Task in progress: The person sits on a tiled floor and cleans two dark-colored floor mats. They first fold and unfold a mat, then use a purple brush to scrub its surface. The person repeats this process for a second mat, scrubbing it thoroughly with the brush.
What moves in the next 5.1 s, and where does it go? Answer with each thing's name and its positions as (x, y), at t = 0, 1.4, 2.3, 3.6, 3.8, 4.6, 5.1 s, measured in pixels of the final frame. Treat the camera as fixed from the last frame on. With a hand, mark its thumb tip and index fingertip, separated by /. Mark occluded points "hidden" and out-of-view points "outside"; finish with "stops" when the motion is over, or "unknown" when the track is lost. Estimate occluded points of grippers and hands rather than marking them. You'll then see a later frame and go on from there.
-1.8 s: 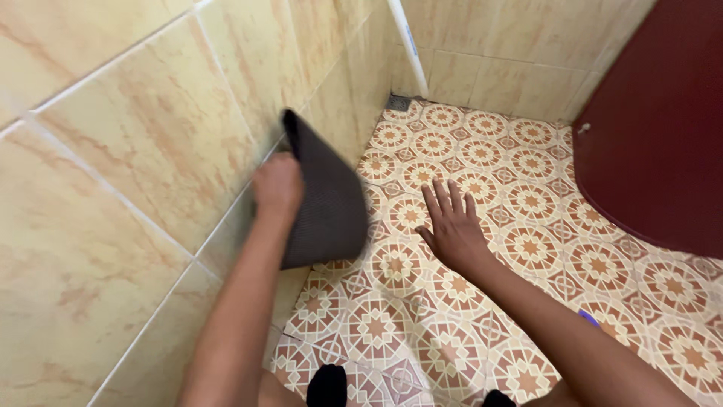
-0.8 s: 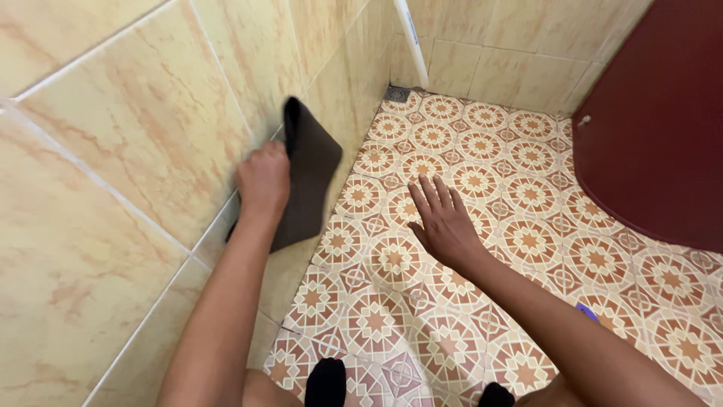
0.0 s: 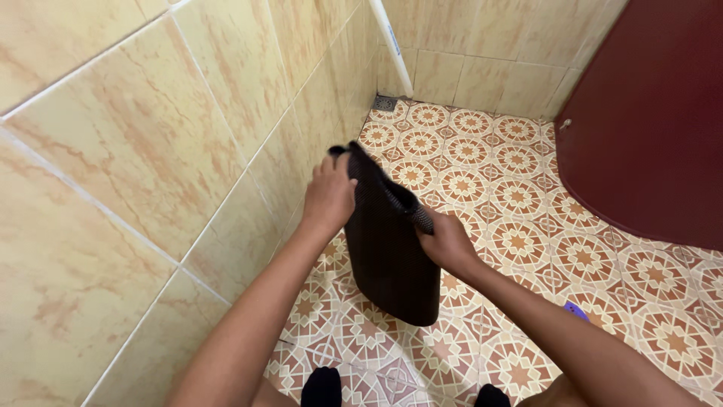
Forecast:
black patterned floor mat: (390, 237) (300, 180) (307, 180) (381, 246) (383, 244) (389, 285) (381, 295)
left hand: (357, 180)/(347, 158) (276, 166)/(278, 165) (283, 164)/(284, 165) (367, 218)/(365, 208) (373, 223)/(372, 213) (389, 204)/(389, 224) (399, 236)/(403, 215)
right hand: (418, 230)/(412, 216) (403, 287)/(399, 272) (404, 240)/(405, 203) (400, 217)/(421, 179) (407, 212)/(431, 178) (412, 231)/(418, 217) (411, 247)/(414, 235)

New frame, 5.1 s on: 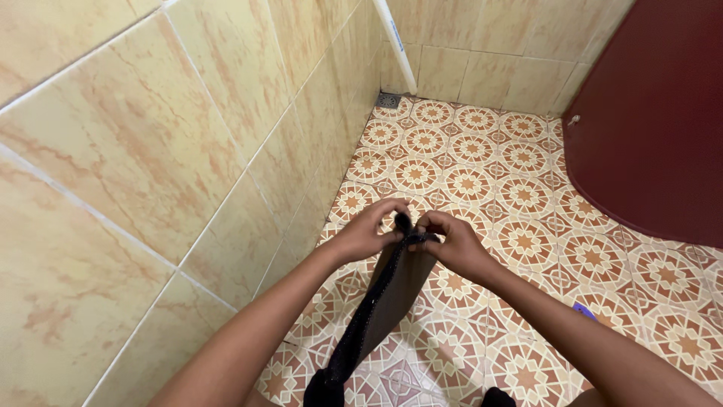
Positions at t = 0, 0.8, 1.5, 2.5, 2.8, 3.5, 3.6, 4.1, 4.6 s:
black patterned floor mat: (384, 296) (412, 242) (410, 267) (426, 289) (428, 278) (427, 218) (389, 210) (387, 191) (366, 201)
left hand: (402, 237)/(406, 217) (329, 182)/(315, 172) (426, 202)/(414, 189) (400, 204)/(379, 224) (410, 213)/(399, 231) (409, 210)/(409, 194) (363, 191)/(359, 178) (381, 206)/(384, 194) (329, 173)/(326, 163)
right hand: (415, 248)/(418, 236) (505, 211)/(512, 209) (427, 218)/(428, 214) (433, 266)/(423, 252) (430, 270)/(421, 258) (399, 286)/(407, 269) (406, 277)/(412, 261) (431, 273)/(433, 264) (443, 275)/(440, 264)

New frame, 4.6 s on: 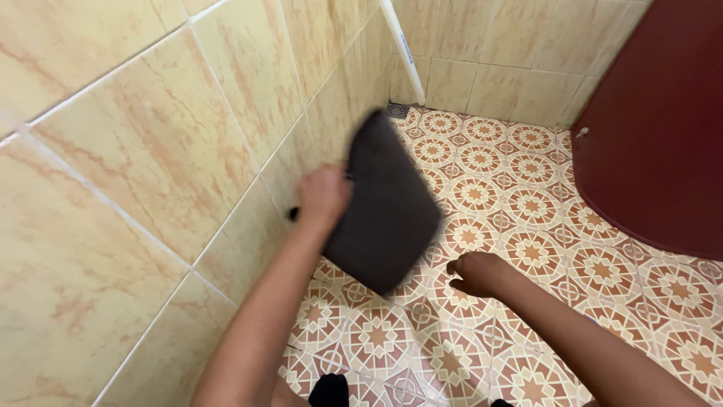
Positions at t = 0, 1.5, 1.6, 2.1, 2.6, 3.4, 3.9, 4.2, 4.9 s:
black patterned floor mat: (378, 209) (396, 212) (401, 219) (318, 202) (390, 271) (396, 191) (394, 176) (401, 181) (375, 200)
left hand: (342, 181)/(340, 171) (381, 204)/(377, 196) (385, 202)/(380, 193) (299, 181)/(294, 181) (384, 233)/(386, 225) (395, 179)/(390, 201) (426, 188)/(405, 186) (424, 201)/(411, 198) (332, 173)/(332, 167)
right hand: (454, 285)/(451, 274) (432, 237)/(430, 195) (432, 238)/(430, 193) (441, 243)/(440, 200) (412, 256)/(419, 202) (428, 235)/(424, 208) (416, 236)/(420, 208) (410, 237)/(417, 218) (423, 279)/(421, 265)

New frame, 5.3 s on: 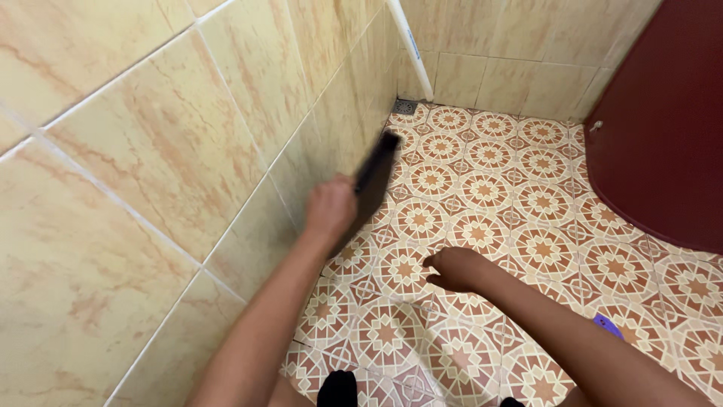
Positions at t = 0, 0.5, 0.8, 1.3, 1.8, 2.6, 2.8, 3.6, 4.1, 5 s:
black patterned floor mat: (367, 190) (359, 180) (346, 197) (397, 197) (355, 220) (338, 200) (372, 228) (420, 249) (430, 262) (418, 302)
left hand: (345, 192)/(349, 188) (304, 165)/(306, 165) (328, 185)/(329, 191) (352, 180)/(346, 174) (347, 196)/(341, 193) (317, 177)/(317, 180) (364, 205)/(363, 191) (408, 227)/(408, 212) (412, 232)/(406, 220) (407, 227)/(409, 238)
right hand: (431, 280)/(425, 266) (441, 277)/(436, 261) (442, 278)/(438, 262) (443, 271)/(436, 260) (447, 271)/(443, 255) (454, 274)/(450, 258) (446, 255)/(451, 220) (450, 233)/(469, 207) (454, 228)/(459, 216) (454, 267)/(412, 259)

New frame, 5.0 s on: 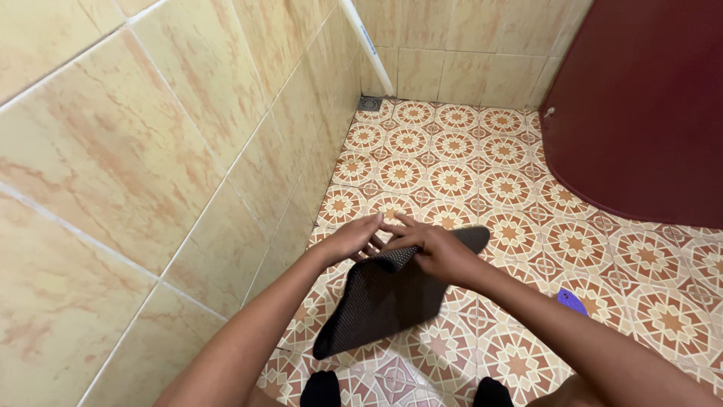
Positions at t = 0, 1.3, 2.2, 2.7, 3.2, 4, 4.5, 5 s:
black patterned floor mat: (390, 294) (441, 212) (401, 264) (409, 269) (421, 206) (419, 272) (437, 303) (417, 284)
left hand: (379, 221)/(383, 231) (401, 276)/(397, 272) (412, 233)/(407, 243) (412, 253)/(411, 244) (314, 214)/(326, 204) (372, 245)/(391, 193) (459, 304)/(465, 302) (451, 251)/(443, 247)
right hand: (423, 258)/(382, 252) (488, 195)/(480, 172) (409, 250)/(412, 229) (432, 256)/(415, 240) (574, 212)/(567, 211) (533, 197)/(526, 188) (456, 227)/(439, 205) (450, 228)/(475, 203)

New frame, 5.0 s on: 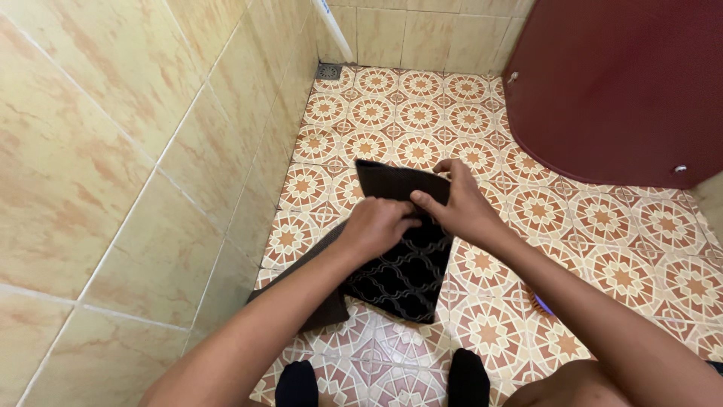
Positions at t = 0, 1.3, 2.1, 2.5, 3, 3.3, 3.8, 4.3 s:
black patterned floor mat: (384, 258) (382, 255) (387, 269) (393, 267) (401, 261) (400, 275) (419, 235) (448, 254)
left hand: (416, 222)/(409, 219) (381, 238)/(373, 219) (399, 241)/(374, 242) (354, 223)/(362, 212) (409, 221)/(396, 209) (439, 241)/(410, 212) (354, 234)/(352, 228) (346, 233)/(352, 223)
right hand: (414, 199)/(439, 172) (481, 221)/(476, 215) (430, 253)/(418, 239) (437, 244)/(415, 237) (457, 227)/(450, 219) (440, 226)/(442, 214) (459, 220)/(466, 211) (507, 229)/(512, 216)

